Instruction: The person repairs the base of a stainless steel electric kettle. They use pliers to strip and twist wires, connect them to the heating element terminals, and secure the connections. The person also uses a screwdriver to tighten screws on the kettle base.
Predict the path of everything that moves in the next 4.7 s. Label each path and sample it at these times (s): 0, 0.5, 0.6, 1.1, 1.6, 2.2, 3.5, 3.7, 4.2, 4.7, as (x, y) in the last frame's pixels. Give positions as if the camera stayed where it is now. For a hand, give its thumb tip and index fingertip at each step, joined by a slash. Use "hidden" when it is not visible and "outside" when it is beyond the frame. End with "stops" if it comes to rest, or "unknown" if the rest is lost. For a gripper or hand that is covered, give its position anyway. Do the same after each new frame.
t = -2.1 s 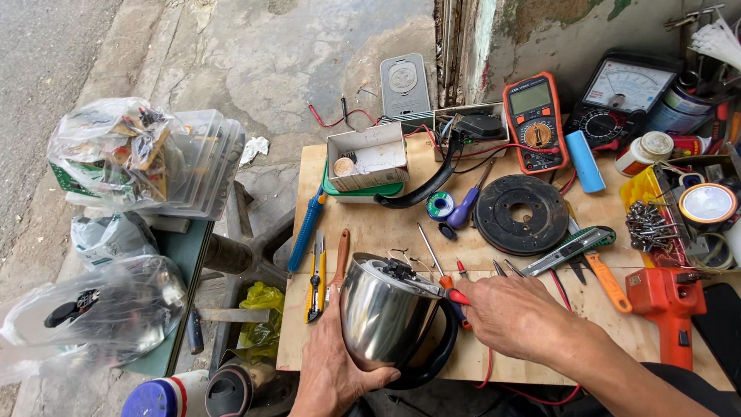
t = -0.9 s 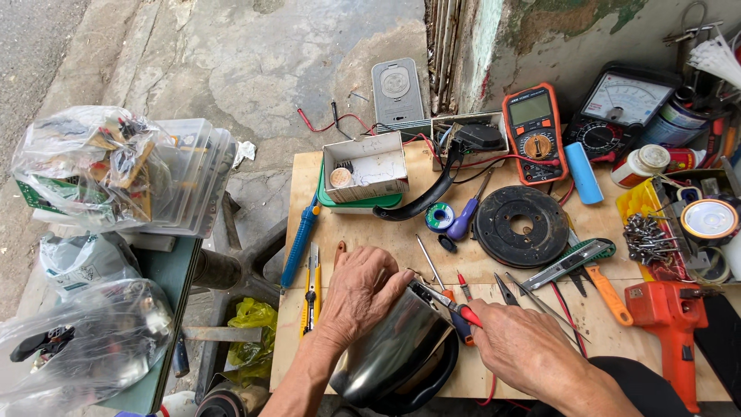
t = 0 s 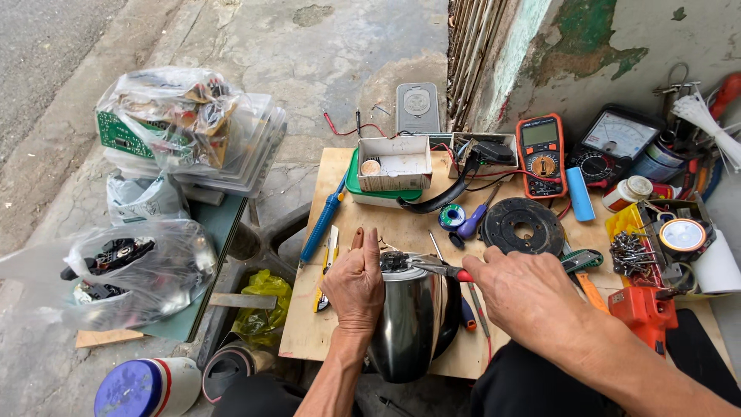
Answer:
stainless steel electric kettle: (408, 315) (406, 325) (403, 326) (398, 328) (397, 323) (404, 316) (377, 315) (382, 317) stops
red-handled pliers: (449, 271) (435, 274) (432, 274) (434, 270) (431, 264) (429, 266) (410, 262) (408, 259) (407, 254) (412, 254)
left hand: (371, 237)/(372, 279) (375, 243)/(375, 284) (373, 243)/(372, 285) (370, 244)/(369, 286) (345, 245)/(360, 289) (343, 243)/(366, 280) (340, 254)/(354, 258) (364, 295)/(354, 276) (370, 286)/(362, 278) (367, 286)/(362, 280)
right hand: (500, 285)/(483, 277) (477, 277)/(469, 273) (472, 278)/(467, 274) (475, 276)/(471, 267) (473, 271)/(466, 260) (463, 274)/(458, 270) (446, 262)/(446, 258) (444, 258)/(443, 255) (447, 253)/(446, 252) (454, 252)/(448, 249)

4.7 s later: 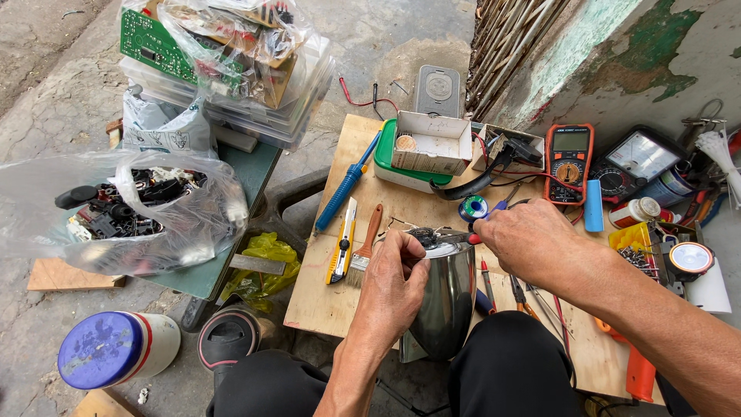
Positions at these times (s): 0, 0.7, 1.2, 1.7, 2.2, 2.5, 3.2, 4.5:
stainless steel electric kettle: (441, 294) (435, 292) (441, 286) (444, 267) (438, 292) (435, 290) (430, 290) (428, 287)
red-handled pliers: (463, 237) (491, 233) (525, 287) (534, 292) (544, 298) stops
left hand: (423, 263)/(420, 257) (418, 260)/(411, 253) (439, 276)/(424, 268) (429, 315)/(417, 309) (436, 302)/(426, 254) (432, 301)/(427, 255) (428, 303)/(420, 257) (427, 303)/(419, 258)
right hand: (502, 242)/(494, 238) (526, 241)/(520, 239) (523, 302)/(539, 278) (511, 250)/(496, 230) (491, 273)/(483, 257) (464, 239)/(456, 233) (462, 311)/(453, 284) (451, 310)/(450, 304)

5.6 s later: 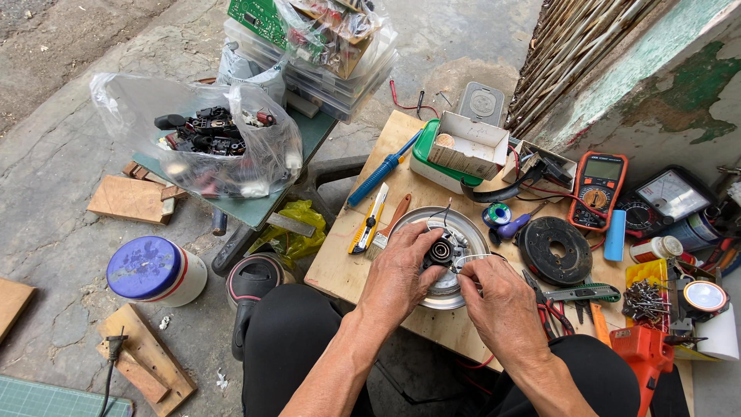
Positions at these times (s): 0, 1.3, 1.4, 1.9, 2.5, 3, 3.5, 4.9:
orange-handled long-nose pliers: (558, 318) (558, 318) (558, 318) (558, 318) (558, 318) (558, 318) (558, 318) (486, 284)
left hand: (440, 272)/(441, 231) (440, 270)/(441, 232) (439, 269)/(441, 231) (438, 266)/(441, 228) (443, 271)/(440, 226) (455, 269)/(441, 230) (455, 256)/(436, 227) (456, 258)/(448, 241)
right hand: (461, 277)/(465, 279) (462, 275)/(465, 274) (462, 273)/(465, 275) (463, 269)/(464, 269) (463, 267)/(467, 268) (574, 269)/(570, 262) (519, 313)/(529, 308) (490, 301)/(495, 310)

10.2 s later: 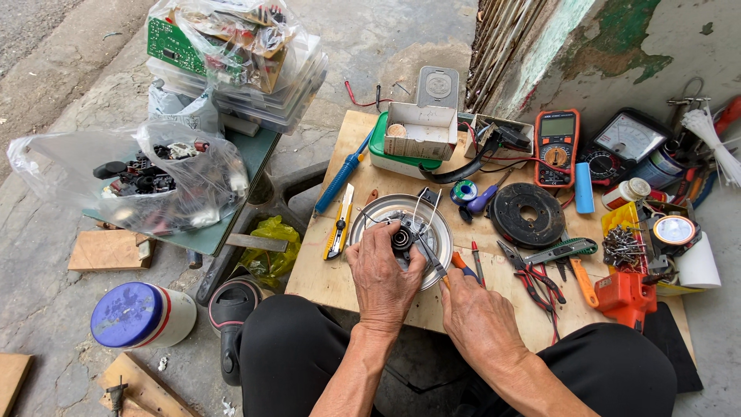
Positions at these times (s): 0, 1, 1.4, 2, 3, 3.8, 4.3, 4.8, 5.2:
stainless steel electric kettle: (403, 243) (405, 243) (405, 242) (412, 247) (425, 260) (418, 259) (410, 256) (414, 256) (419, 254)
orange-handled long-nose pliers: (438, 265) (441, 263) (493, 271) (522, 283) stops
left hand: (412, 249)/(399, 226) (414, 251)/(402, 226) (419, 243)/(401, 228) (424, 254)/(414, 230) (382, 239)/(381, 222) (398, 213)/(407, 202) (403, 208)/(411, 205) (403, 207)/(402, 192) (429, 257)/(440, 219)
right hand: (442, 290)/(454, 283) (447, 289)/(460, 289) (495, 288)/(505, 294) (506, 238)/(503, 233) (468, 280)/(472, 274) (470, 256)/(466, 247) (461, 263)/(458, 259) (455, 264)/(454, 266) (425, 255)/(413, 254)

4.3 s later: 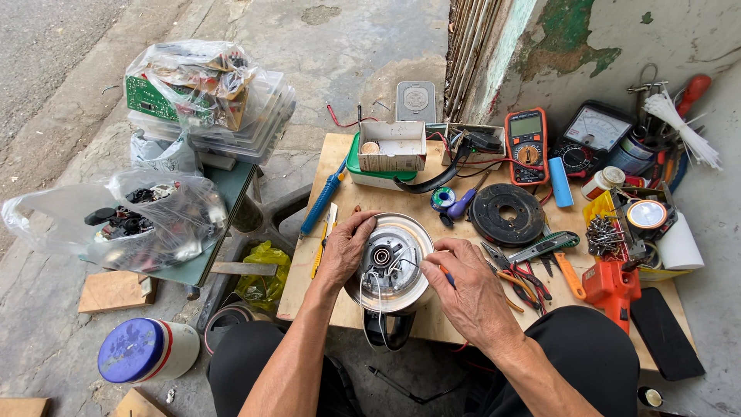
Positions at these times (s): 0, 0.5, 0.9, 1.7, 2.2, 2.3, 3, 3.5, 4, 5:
stainless steel electric kettle: (388, 265) (392, 264) (393, 261) (394, 264) (391, 266) (392, 265) (386, 277) (390, 282) (383, 268) (383, 268)
orange-handled long-nose pliers: (508, 281) (508, 281) (508, 281) (508, 281) (508, 281) (508, 281) (508, 281) (508, 281) (508, 281) (482, 268)
left hand: (375, 221)/(384, 216) (372, 219)/(373, 205) (398, 264)/(403, 227) (376, 249)/(382, 249) (369, 255)/(375, 251) (366, 257)/(369, 253) (336, 246)/(328, 237) (345, 248)/(348, 239) (397, 280)/(400, 268) (408, 272)/(410, 269)
right hand: (425, 266)/(426, 263) (422, 268)/(423, 270) (386, 262)/(377, 262) (410, 272)/(407, 267) (397, 270)/(398, 271) (402, 270)/(401, 260) (399, 271)/(388, 261) (399, 274)/(393, 260) (407, 271)/(407, 251) (490, 282)/(494, 269)

